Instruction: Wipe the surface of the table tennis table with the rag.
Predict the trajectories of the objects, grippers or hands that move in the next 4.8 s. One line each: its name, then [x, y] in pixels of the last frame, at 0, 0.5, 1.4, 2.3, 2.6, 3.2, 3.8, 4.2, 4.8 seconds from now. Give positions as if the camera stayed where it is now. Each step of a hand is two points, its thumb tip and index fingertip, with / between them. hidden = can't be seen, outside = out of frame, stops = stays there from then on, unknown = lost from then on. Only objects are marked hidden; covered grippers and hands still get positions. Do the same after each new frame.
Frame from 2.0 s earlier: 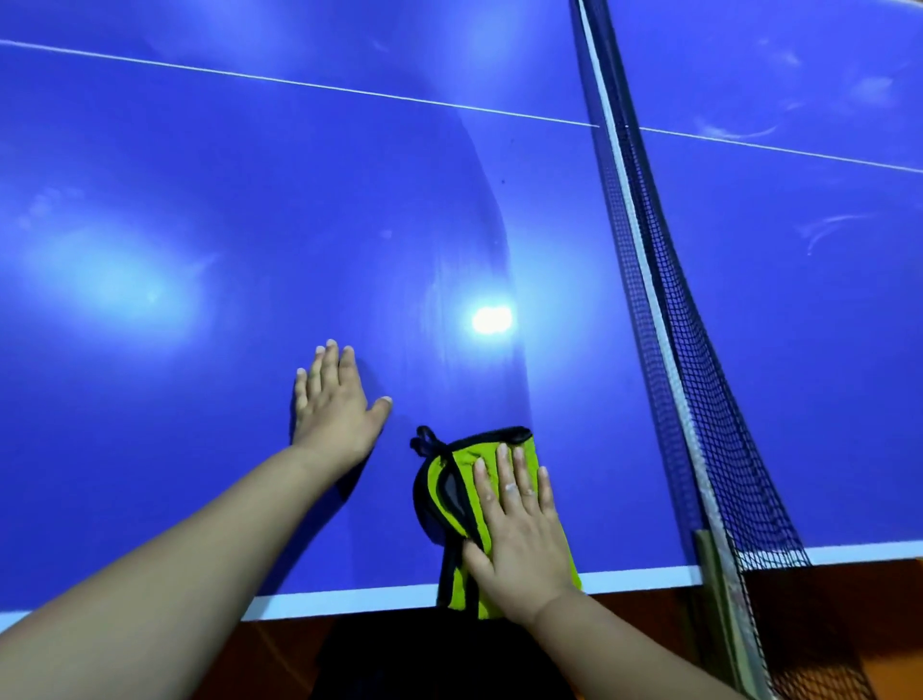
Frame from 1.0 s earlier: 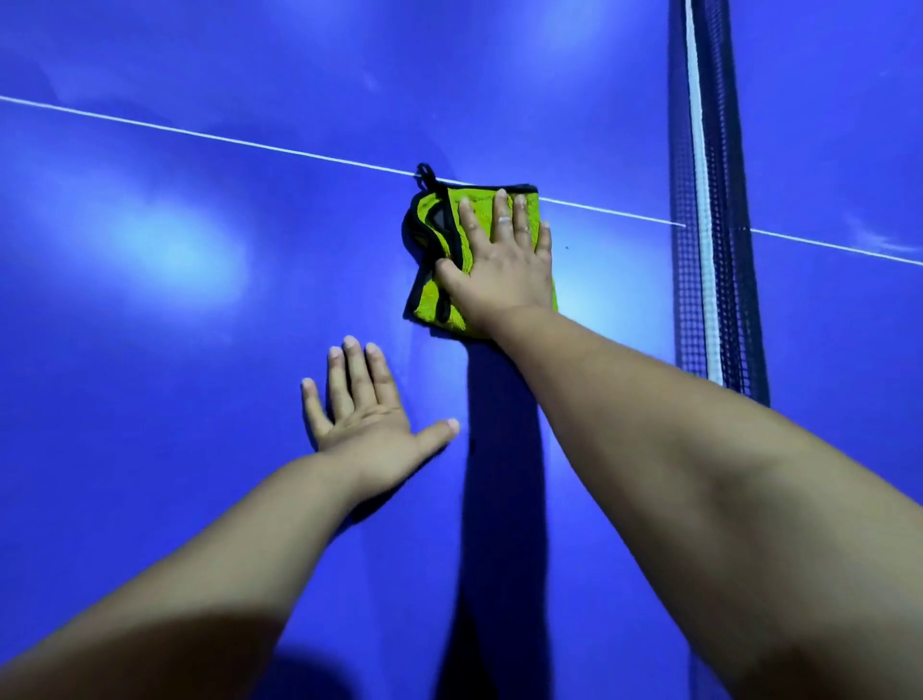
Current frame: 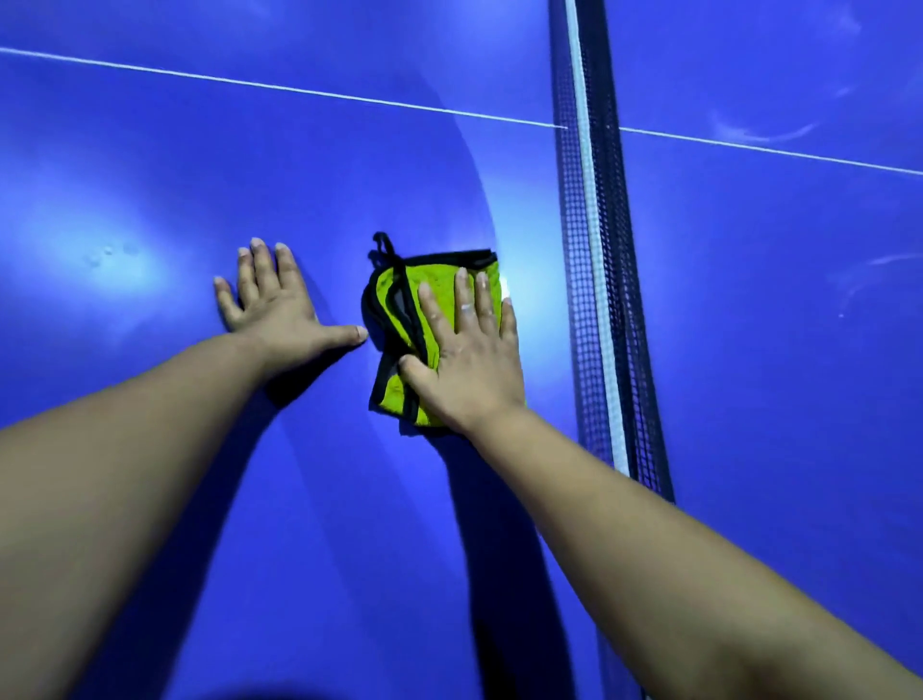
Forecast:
lime green rag with black trim: [441, 342] [463, 653] [491, 289] [531, 169] [543, 272] [570, 631] outside outside outside
left hand: [368, 331]/[275, 241] [362, 432]/[316, 364] [407, 269]/[368, 215] [425, 315]/[368, 208] [424, 317]/[369, 214] [405, 494]/[386, 408] [318, 694]/[295, 588] outside/[87, 660] outside
right hand: [405, 356]/[426, 281] [422, 679]/[456, 573] [451, 278]/[493, 221] [512, 162]/[544, 119] [526, 270]/[566, 219] [545, 619]/[611, 555] outside/[590, 661] outside/[410, 668] outside

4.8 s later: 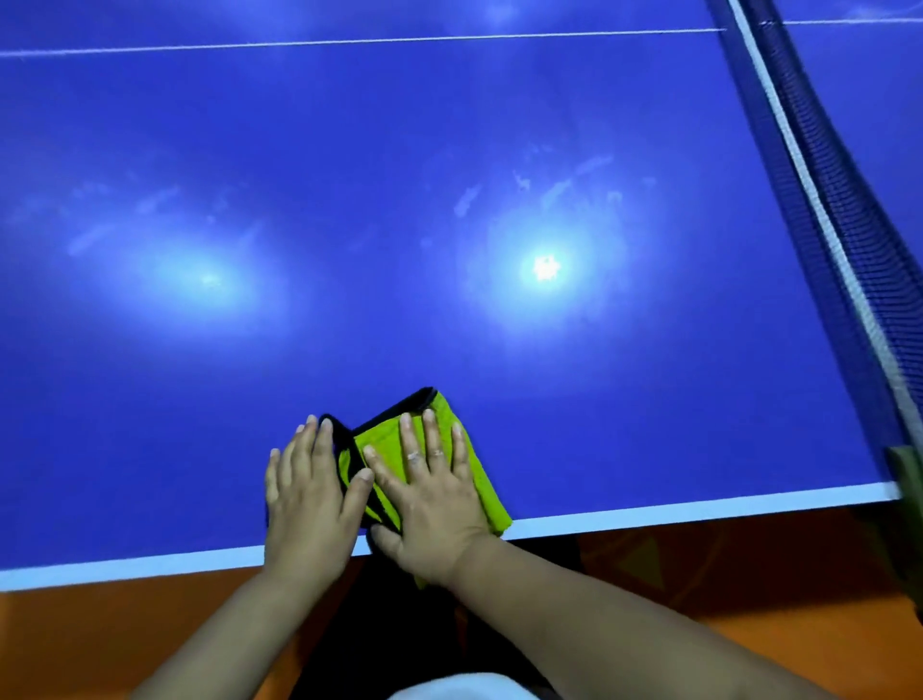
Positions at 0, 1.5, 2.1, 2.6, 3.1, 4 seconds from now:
lime green rag with black trim: [418, 483] [799, 344] [420, 347] [380, 353] [589, 275] [705, 220]
left hand: [366, 466]/[324, 424] [615, 400]/[591, 356] [353, 376]/[325, 327] [324, 365]/[303, 333] [536, 287]/[515, 250] [536, 270]/[521, 232]
right hand: [380, 526]/[378, 444] [759, 339]/[794, 287] [385, 370]/[381, 316] [350, 367]/[335, 319] [568, 282]/[558, 237] [666, 218]/[703, 172]

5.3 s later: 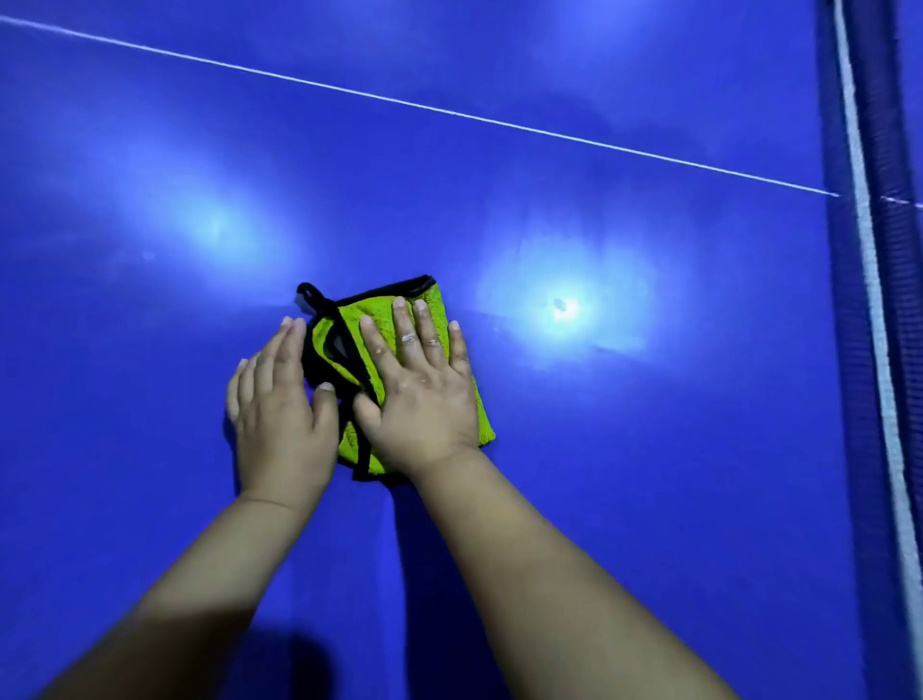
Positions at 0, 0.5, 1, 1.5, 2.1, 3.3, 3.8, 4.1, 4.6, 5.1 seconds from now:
lime green rag with black trim: [399, 378] [717, 378] [809, 380] [493, 299] [366, 272] [785, 299] [456, 227] [471, 230] [753, 256] [799, 224]
left hand: [324, 384]/[292, 324] [612, 364]/[614, 299] [571, 364]/[567, 311] [337, 342]/[327, 293] [292, 317]/[271, 278] [556, 270]/[541, 225] [363, 266]/[344, 222] [397, 254]/[374, 200] [631, 243]/[623, 189] [589, 225]/[585, 172]
right hand: [357, 390]/[368, 314] [691, 372]/[719, 309] [771, 361]/[824, 320] [449, 291]/[486, 227] [333, 267]/[340, 202] [753, 281]/[806, 240] [415, 221]/[434, 158] [444, 226]/[455, 161] [739, 252]/[770, 200] [774, 205]/[831, 178]

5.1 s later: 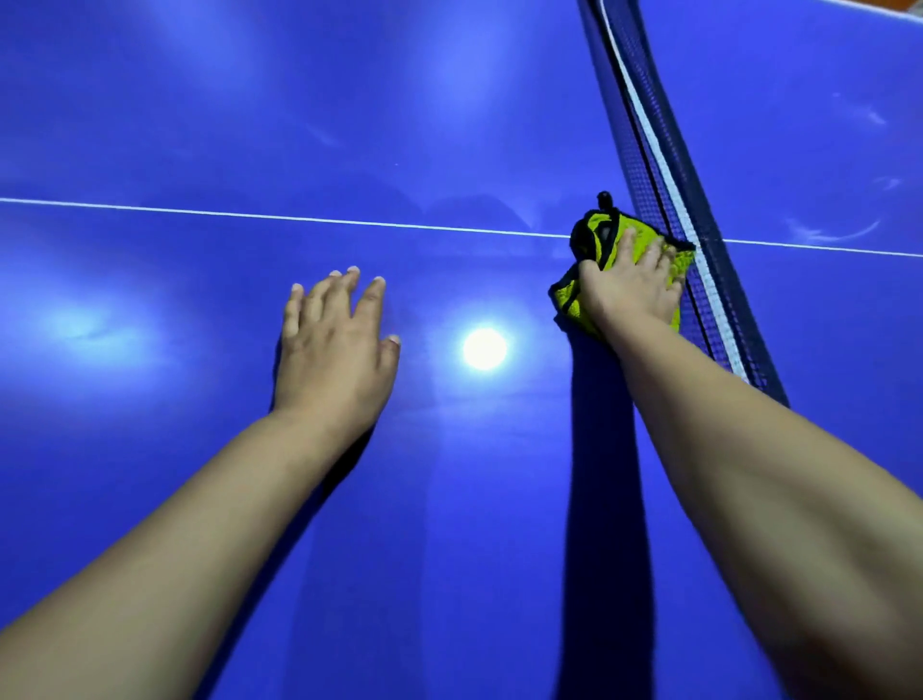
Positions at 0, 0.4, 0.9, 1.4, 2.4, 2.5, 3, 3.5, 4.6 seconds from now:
lime green rag with black trim: [622, 277] [394, 234] [115, 312] outside outside outside hidden hidden outside
left hand: [387, 326]/[370, 266] [136, 354]/[102, 296] outside outside unknown
right hand: [593, 263]/[638, 229] [347, 221]/[384, 171] [67, 330]/[44, 253] outside outside outside outside unknown

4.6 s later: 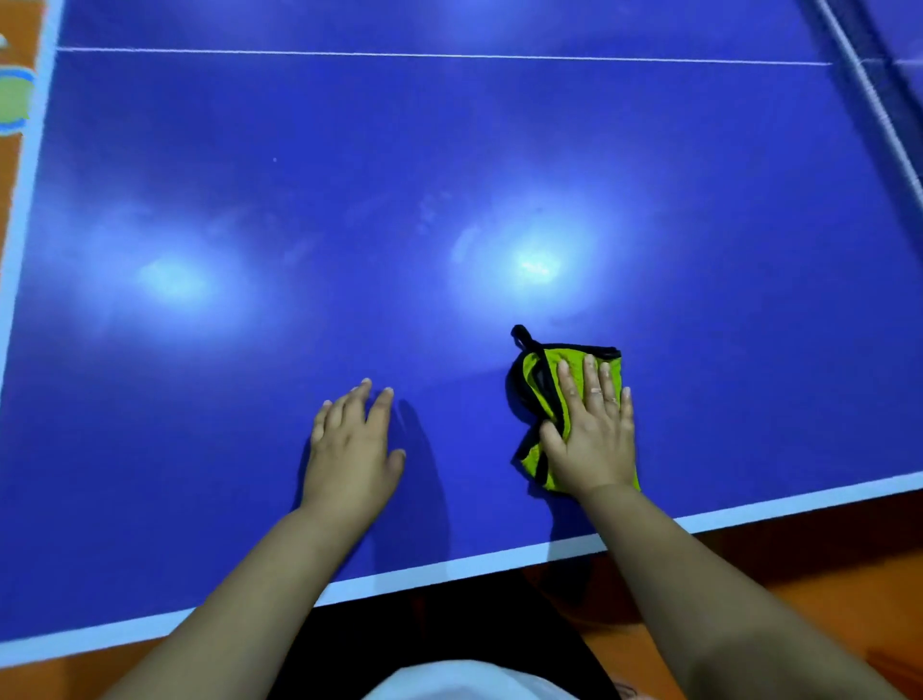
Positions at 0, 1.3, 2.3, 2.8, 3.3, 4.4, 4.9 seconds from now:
lime green rag with black trim: [573, 419] [198, 429] [597, 268] [468, 253] [212, 282] [527, 187] [511, 174]
left hand: [401, 437]/[384, 375] [105, 447]/[89, 382] [420, 328]/[412, 278] [283, 339]/[259, 290] [114, 374]/[88, 338] [393, 206]/[378, 164] [265, 182]/[241, 148]
right hand: [550, 423]/[569, 361] [150, 452]/[148, 390] [574, 262]/[598, 220] [435, 248]/[460, 196] [170, 299]/[164, 230] [512, 184]/[528, 140] [482, 169]/[509, 125]

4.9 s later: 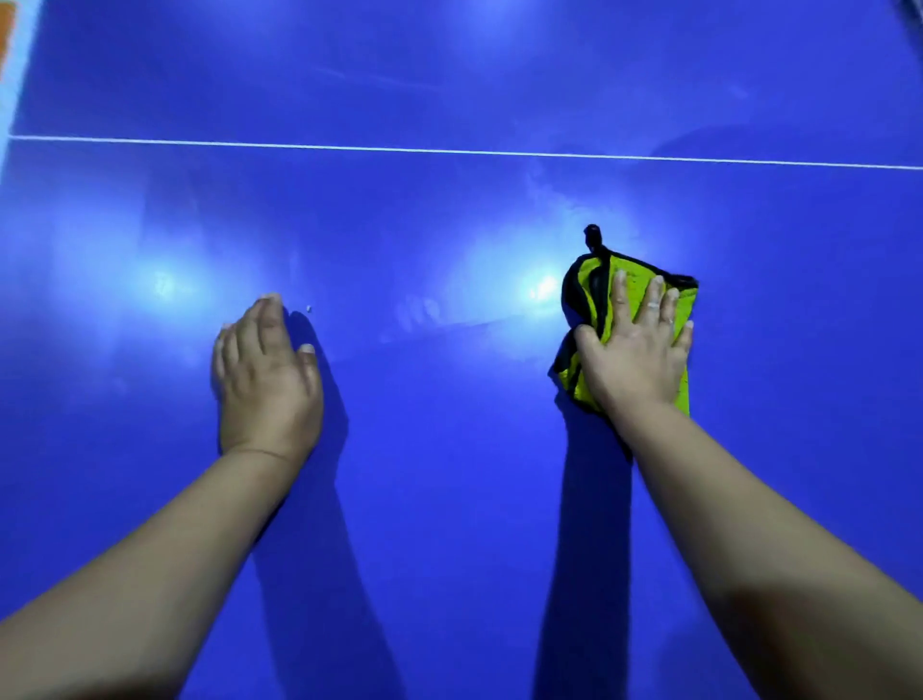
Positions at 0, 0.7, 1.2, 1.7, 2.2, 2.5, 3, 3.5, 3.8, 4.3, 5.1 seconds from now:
lime green rag with black trim: [627, 336] [359, 278] [587, 258] [512, 228] [374, 219] [564, 217] [601, 173] [313, 170] [105, 190] [17, 380] [261, 360]
left hand: [295, 348]/[264, 303] [291, 343]/[273, 302] [292, 346]/[275, 307] [293, 343]/[275, 305] [292, 343]/[274, 310] [292, 345]/[273, 308] [293, 337]/[273, 305] [270, 353]/[269, 316] outside outside outside
right hand: [586, 326]/[627, 270] [320, 285]/[314, 213] [566, 256]/[586, 201] [469, 221]/[503, 161] [343, 221]/[334, 155] [545, 210]/[558, 157] [559, 155]/[606, 121] [242, 164]/[280, 104] [12, 189]/[36, 122] outside [209, 361]/[235, 288]

